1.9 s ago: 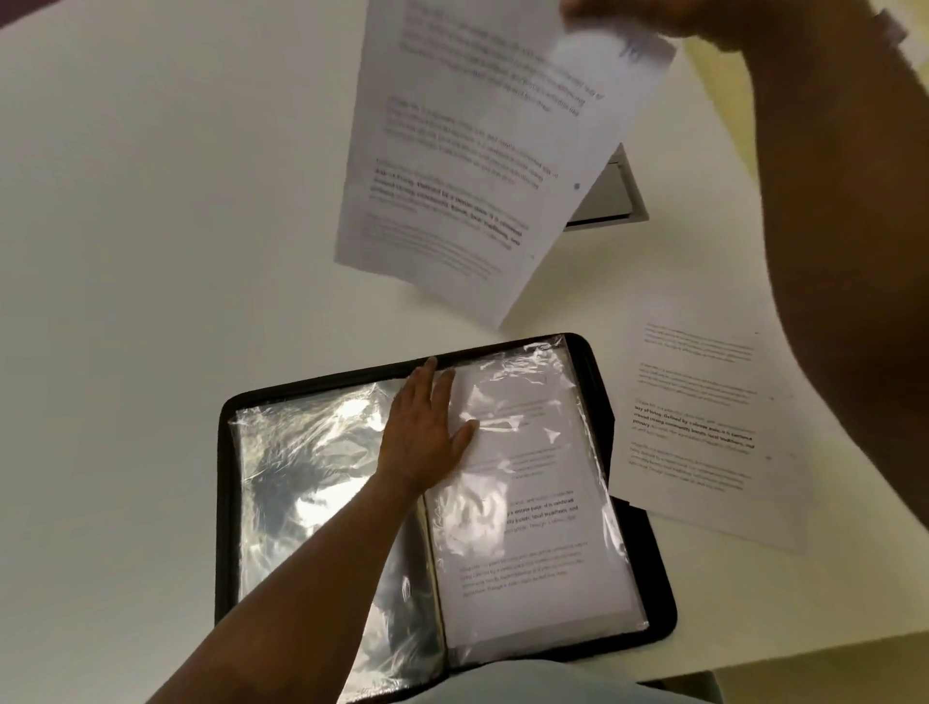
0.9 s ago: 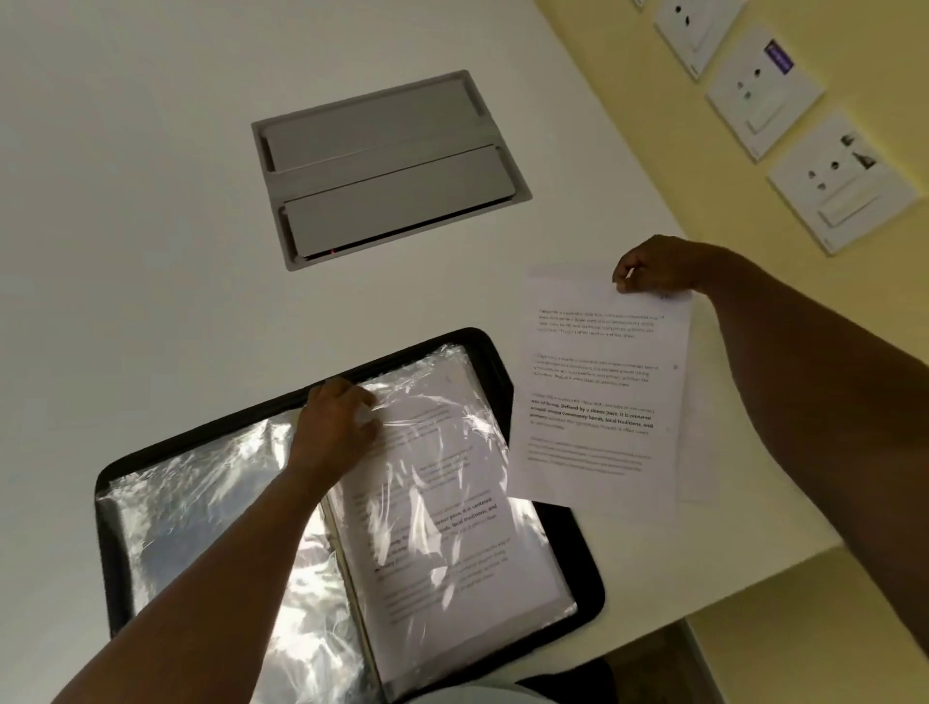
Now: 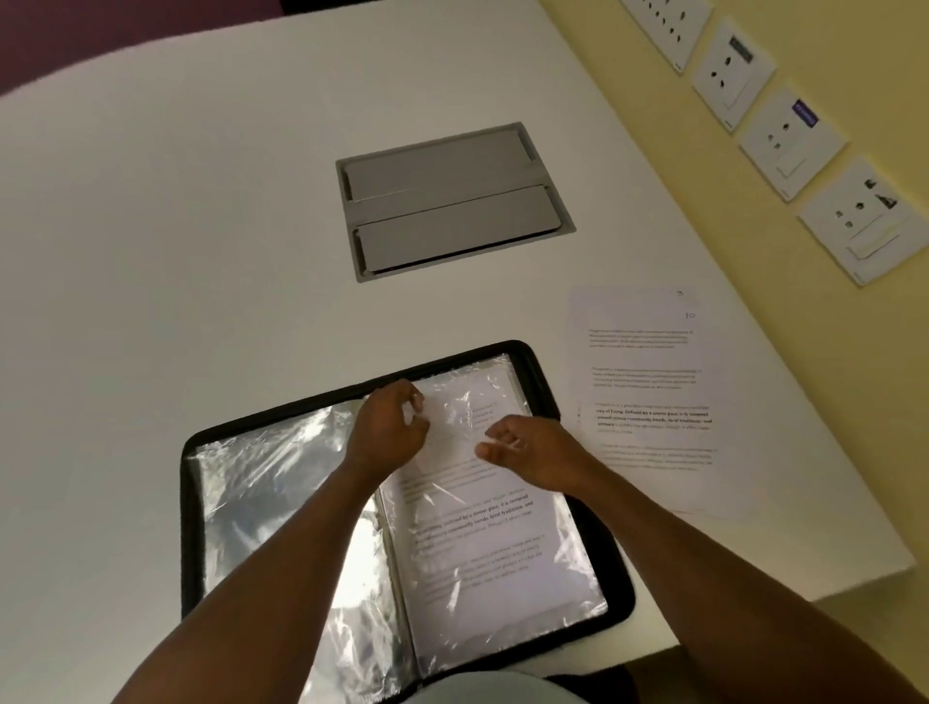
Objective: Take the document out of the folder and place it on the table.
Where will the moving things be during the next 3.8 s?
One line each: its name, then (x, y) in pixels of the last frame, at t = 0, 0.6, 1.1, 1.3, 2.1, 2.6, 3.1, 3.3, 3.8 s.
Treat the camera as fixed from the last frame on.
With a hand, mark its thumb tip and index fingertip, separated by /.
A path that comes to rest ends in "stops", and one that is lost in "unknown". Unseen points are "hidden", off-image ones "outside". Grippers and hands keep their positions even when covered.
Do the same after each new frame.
clear plastic sleeve: (476, 508) (354, 561) (299, 576) (290, 542) stops
left hand: (418, 420)/(419, 412) (302, 418)/(316, 412) (208, 544)/(209, 534) (236, 516)/(198, 487) (410, 435)/(397, 393) (406, 435)/(405, 420) (392, 439)/(397, 434) (392, 435)/(398, 435) (402, 423)/(406, 414)
right hand: (472, 449)/(486, 432) (296, 494)/(296, 507) (275, 574)/(272, 519) (350, 550)/(340, 487) (465, 420)/(479, 368) (427, 430)/(446, 430) (452, 408)/(437, 385) (455, 424)/(444, 391) (460, 420)/(452, 379)

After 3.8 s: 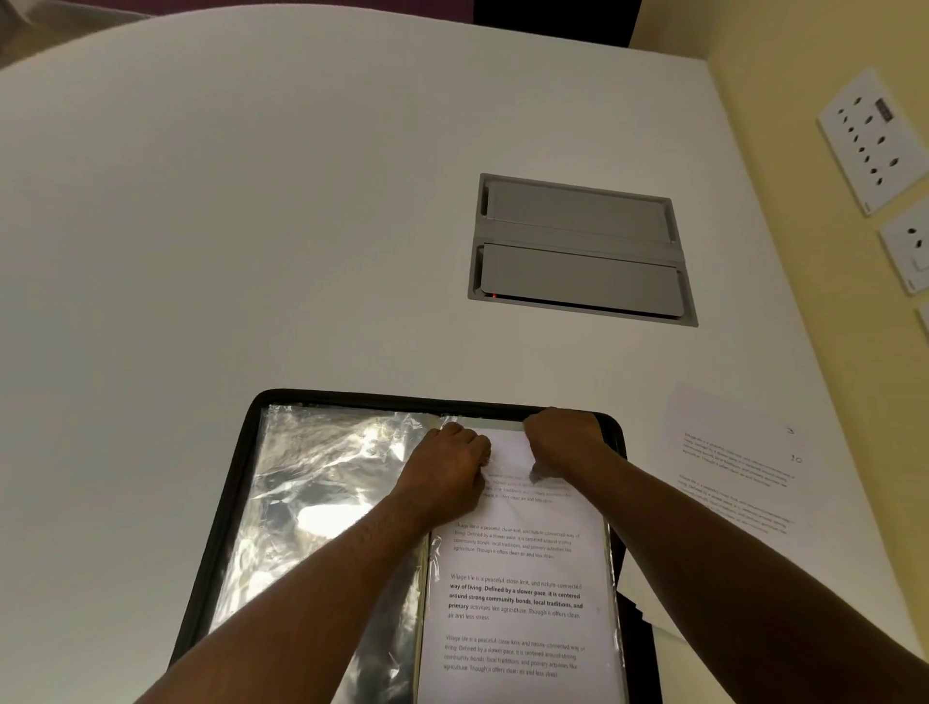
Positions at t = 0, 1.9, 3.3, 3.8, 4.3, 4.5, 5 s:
printed paper sheet: (520, 569) (728, 276) (749, 525) stops
clear plastic sleeve: (520, 566) (519, 570) (519, 570) (529, 571) (506, 624) (392, 639) (294, 644)
left hand: (481, 462)/(485, 453) (494, 476)/(491, 429) (483, 489)/(490, 435) (489, 497)/(491, 432) (498, 456)/(483, 470) (432, 462)/(423, 471) (282, 504)/(274, 508)
right hand: (532, 478)/(534, 431) (886, 217)/(852, 219) (599, 496)/(610, 481) (587, 516)/(598, 509) (488, 490)/(488, 496) (400, 511)/(379, 493) (377, 527)/(372, 531)

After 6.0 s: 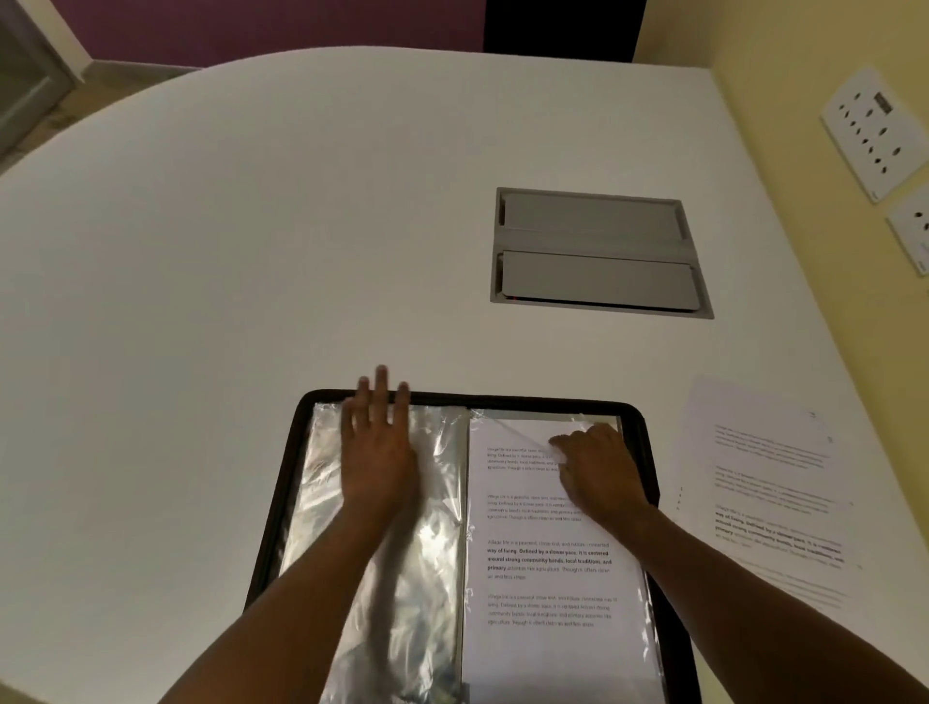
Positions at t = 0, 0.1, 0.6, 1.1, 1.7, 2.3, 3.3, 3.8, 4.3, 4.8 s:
printed paper sheet: (552, 549) (552, 549) (552, 549) (552, 549) (552, 549) (552, 536) (544, 414) (625, 214) (632, 407) (761, 536)
left hand: (404, 449)/(399, 388) (439, 455)/(441, 401) (506, 450)/(511, 442) (507, 442)/(513, 439) (511, 442)/(521, 417) (509, 441)/(520, 422) (544, 454)/(489, 393) (521, 503)/(505, 432) (506, 497)/(481, 419) (539, 507)/(512, 432)
right hand: (567, 474)/(559, 456) (558, 480)/(551, 471) (553, 442)/(568, 457) (578, 448)/(569, 438) (583, 434)/(573, 403) (588, 448)/(578, 432) (616, 294)/(617, 299) (751, 154)/(760, 152) (767, 317)/(759, 319) (847, 433)/(840, 437)

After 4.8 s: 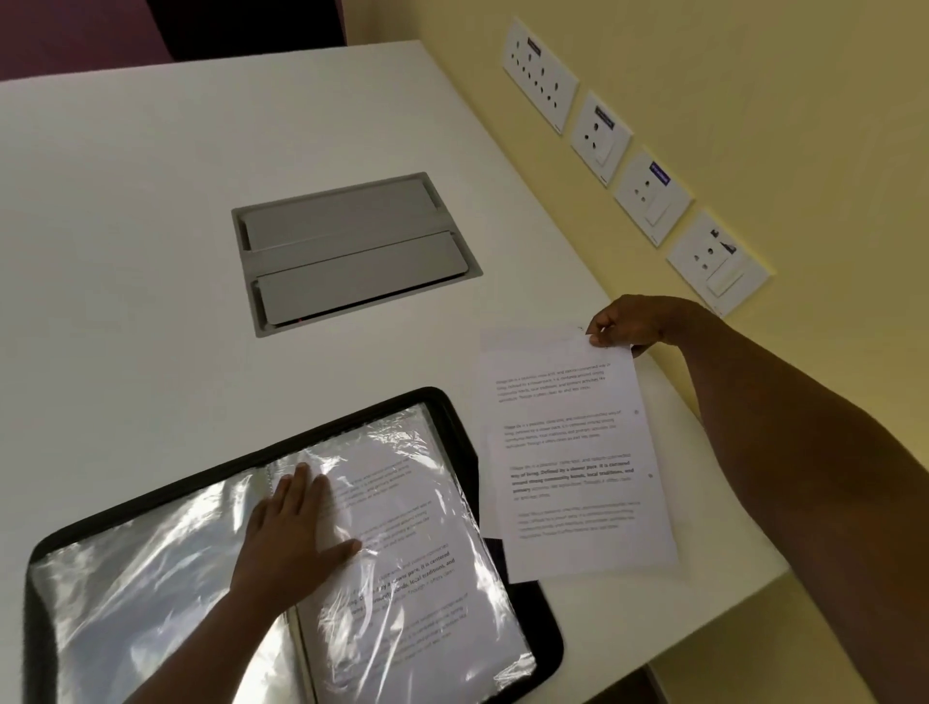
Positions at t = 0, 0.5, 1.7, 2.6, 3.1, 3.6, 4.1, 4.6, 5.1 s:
printed paper sheet: (572, 453) (556, 434) (548, 427) stops
printed paper sheet: (399, 569) (399, 569) (399, 569) (399, 569) (399, 569) (399, 569) (399, 569) (400, 565) (374, 511)
clear plastic sleeve: (399, 569) (399, 569) (398, 578) outside (168, 658) stops
left hand: (357, 537)/(316, 469) (358, 537)/(316, 470) (338, 576)/(297, 515) (103, 629)/(113, 634) (196, 566)/(173, 534) (309, 525)/(300, 463) (312, 490)/(312, 483) (300, 495)/(306, 488) (307, 487)/(308, 471)
right hand: (589, 341)/(589, 345) (588, 344)/(591, 345) (445, 508)/(453, 514) (203, 633)/(209, 605) (387, 487)/(394, 429) (388, 488)/(363, 449) (364, 489)/(370, 482) (372, 450)/(361, 439) (344, 400)/(343, 393)

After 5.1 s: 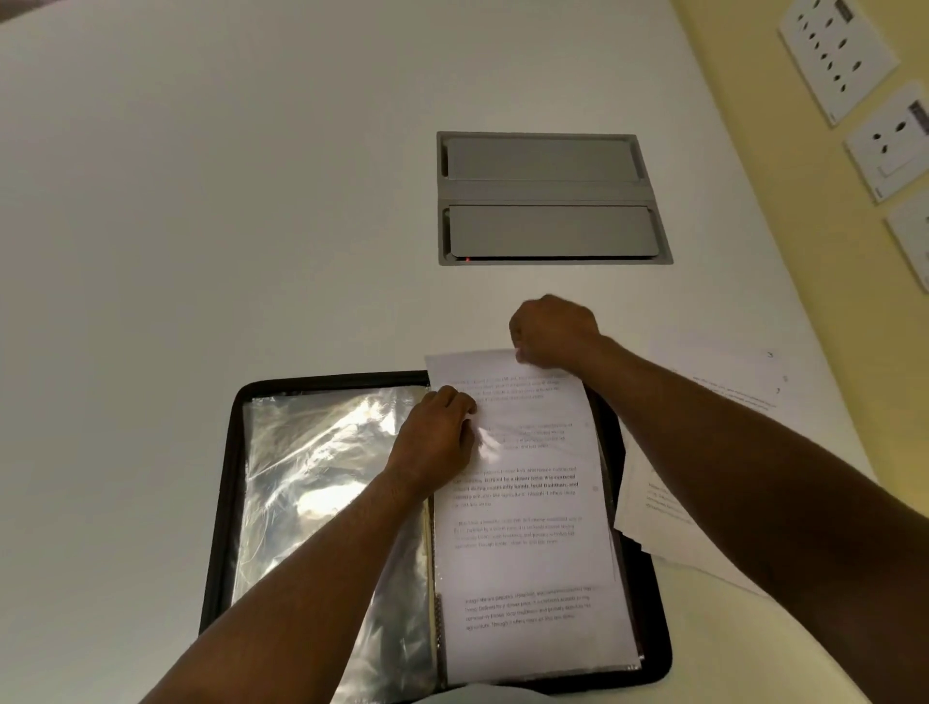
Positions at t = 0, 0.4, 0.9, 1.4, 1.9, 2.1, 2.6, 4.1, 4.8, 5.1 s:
printed paper sheet: (520, 464) (522, 302) (693, 218) (760, 465) (769, 470) (751, 435) stops
clear plastic sleeve: (525, 525) (532, 537) (532, 532) (532, 532) (523, 528) (528, 528) (529, 519) (333, 523) stops
left hand: (470, 420)/(471, 406) (473, 419)/(478, 402) (501, 429)/(507, 404) (527, 426)/(535, 396) (531, 421)/(535, 399) (533, 408)/(536, 405) (506, 389)/(510, 391) (372, 441)/(359, 407) (464, 456)/(471, 420) (469, 431)/(479, 386)
right hand: (523, 352)/(522, 345) (562, 184)/(564, 170) (826, 152)/(822, 145) (799, 367)/(796, 364) (771, 385)/(771, 385) (755, 351)/(769, 352) (532, 459)/(548, 463) (519, 427)/(522, 397) (560, 449)/(552, 408) (543, 455)/(531, 437)

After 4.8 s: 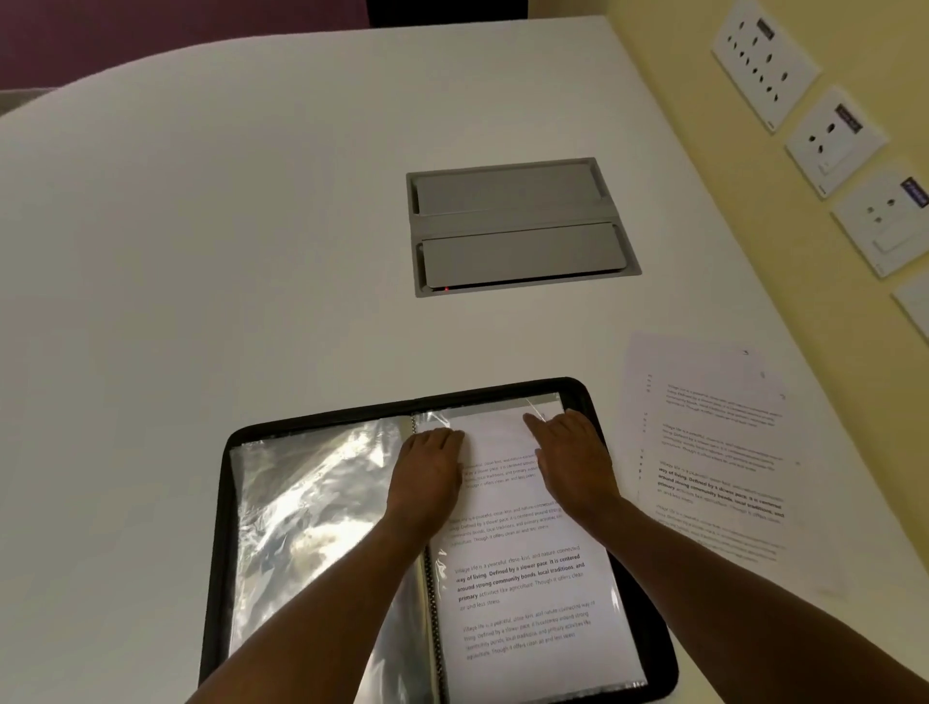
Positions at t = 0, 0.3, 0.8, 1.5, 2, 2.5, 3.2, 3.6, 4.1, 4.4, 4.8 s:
left hand: (452, 481)/(457, 445) (454, 456)/(461, 411) (445, 452)/(452, 446) (448, 440)/(455, 439) (451, 435)/(459, 433) (466, 416)/(472, 418) (485, 434)/(486, 418) (482, 438)/(482, 421) (474, 442)/(472, 423) (466, 433)/(473, 428) (467, 434)/(474, 427)
right hand: (547, 466)/(535, 425) (530, 473)/(516, 457) (500, 425)/(518, 433) (511, 424)/(504, 416) (511, 441)/(502, 414) (508, 399)/(500, 392) (494, 398)/(515, 412) (497, 407)/(508, 407) (499, 408)/(511, 407) stops

